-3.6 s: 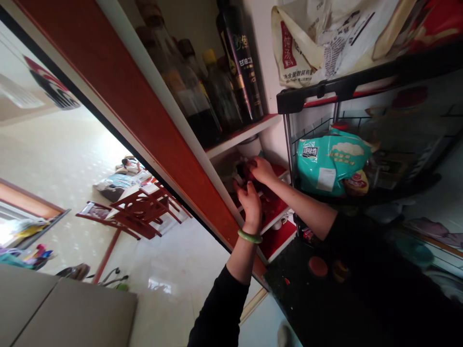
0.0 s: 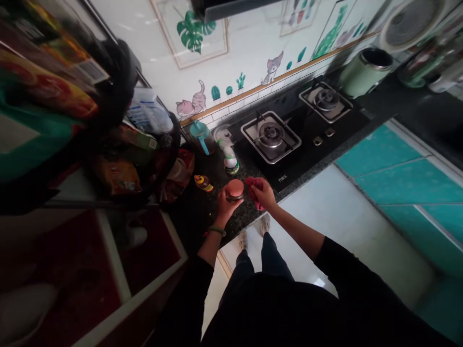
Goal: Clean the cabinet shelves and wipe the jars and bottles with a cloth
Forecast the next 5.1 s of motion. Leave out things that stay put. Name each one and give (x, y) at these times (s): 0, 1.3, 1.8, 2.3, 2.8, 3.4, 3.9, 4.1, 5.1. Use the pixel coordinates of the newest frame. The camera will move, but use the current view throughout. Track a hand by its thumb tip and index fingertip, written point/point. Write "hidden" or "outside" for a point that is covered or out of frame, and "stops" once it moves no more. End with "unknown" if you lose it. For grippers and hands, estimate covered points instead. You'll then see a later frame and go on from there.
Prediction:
dark jar with orange-red lid: (234, 191) (236, 192) (237, 189) (256, 185) (255, 187) (238, 188) (230, 185) (231, 186) (243, 208)
white and green spray bottle: (229, 158) (236, 158) (273, 213) (276, 224) (277, 223) (269, 218) (268, 218) (269, 218) (286, 219)
left hand: (242, 200)/(229, 187) (244, 199)/(231, 185) (242, 193)/(232, 180) (255, 187)/(249, 168) (256, 190)/(249, 169) (251, 196)/(237, 178) (240, 198)/(231, 176) (243, 197)/(232, 176) (247, 207)/(239, 191)
right hand: (252, 188)/(252, 183) (227, 156)/(229, 145) (265, 210)/(266, 201) (266, 214)/(265, 201) (264, 209)/(266, 199) (251, 207)/(253, 195) (251, 203)/(251, 192) (250, 207)/(251, 195) (254, 203)/(248, 191)

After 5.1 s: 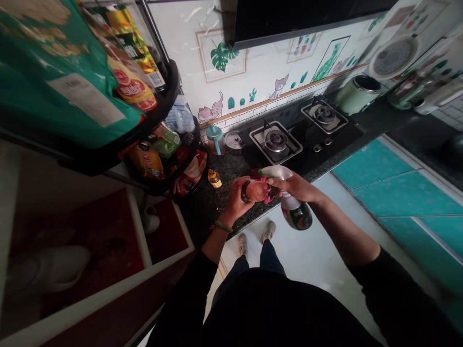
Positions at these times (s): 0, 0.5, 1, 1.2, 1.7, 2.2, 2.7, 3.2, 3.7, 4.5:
dark pink cloth: (266, 189) (266, 189) (266, 189) (266, 189) (259, 176) (273, 192) (279, 203) (268, 204) (261, 200) (268, 196)
dark jar with orange-red lid: (254, 191) (241, 188) (235, 184) (237, 183) (240, 186) (242, 186) (242, 186) (240, 188) (241, 188) (246, 187)
white and green spray bottle: (291, 200) (268, 174) (244, 155) stops
left hand: (254, 197)/(249, 180) (247, 198)/(235, 181) (244, 191)/(230, 184) (245, 190)/(231, 184) (246, 195)/(231, 185) unknown
right hand: (266, 181)/(259, 177) (261, 157)/(256, 153) (238, 149)/(238, 145) (238, 151)/(240, 144) (258, 194)/(258, 183) (272, 193)/(272, 194) (287, 200)/(279, 199) (273, 199)/(265, 200) (259, 202)/(259, 200) (265, 198)/(266, 195)

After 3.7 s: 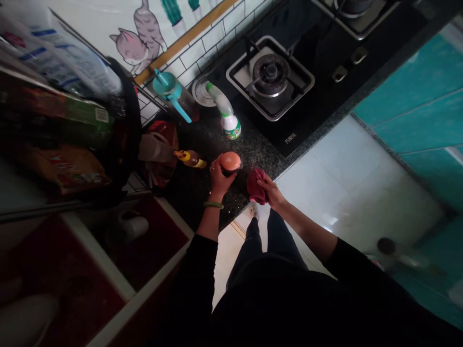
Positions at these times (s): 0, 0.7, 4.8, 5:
dark pink cloth: (256, 185) (262, 180) (237, 171) (238, 166)
left hand: (235, 175)/(222, 156) (246, 169)/(228, 156) unknown
right hand: (256, 181)/(256, 175) (264, 175)/(264, 169) (232, 161)/(227, 160) (235, 160)/(228, 159)

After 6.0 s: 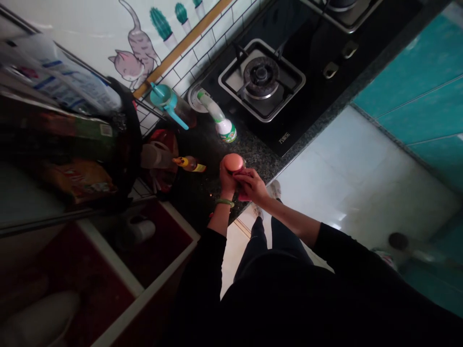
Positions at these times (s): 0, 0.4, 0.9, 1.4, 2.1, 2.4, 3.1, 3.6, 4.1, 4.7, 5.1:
dark pink cloth: (244, 186) (253, 168) (243, 174) (244, 176) (245, 172) (245, 176) (243, 175) (240, 170) (254, 176) (249, 159) (251, 161)
dark jar with orange-red lid: (233, 166) (237, 164) (234, 165) (234, 164) (234, 164) (235, 165) (231, 165) (235, 165) (239, 165) (241, 162) (240, 159)
left hand: (242, 167)/(231, 155) (228, 150)/(230, 145) (228, 149)/(233, 144) (227, 150)/(232, 144) (227, 150)/(233, 146) (228, 150)/(234, 146) (222, 151)/(227, 148) (238, 159)/(240, 153) (244, 159)/(241, 154) (242, 159)/(242, 157) (238, 152)/(235, 153)
right hand: (243, 179)/(236, 176) (255, 164)/(252, 159) (245, 164)/(240, 157) (247, 167)/(242, 159) (240, 157)/(234, 155) (248, 163)/(242, 157) (245, 160)/(236, 155) (240, 167)/(236, 158) (246, 156)/(236, 155) (250, 165)/(243, 157) (252, 162)/(246, 151)

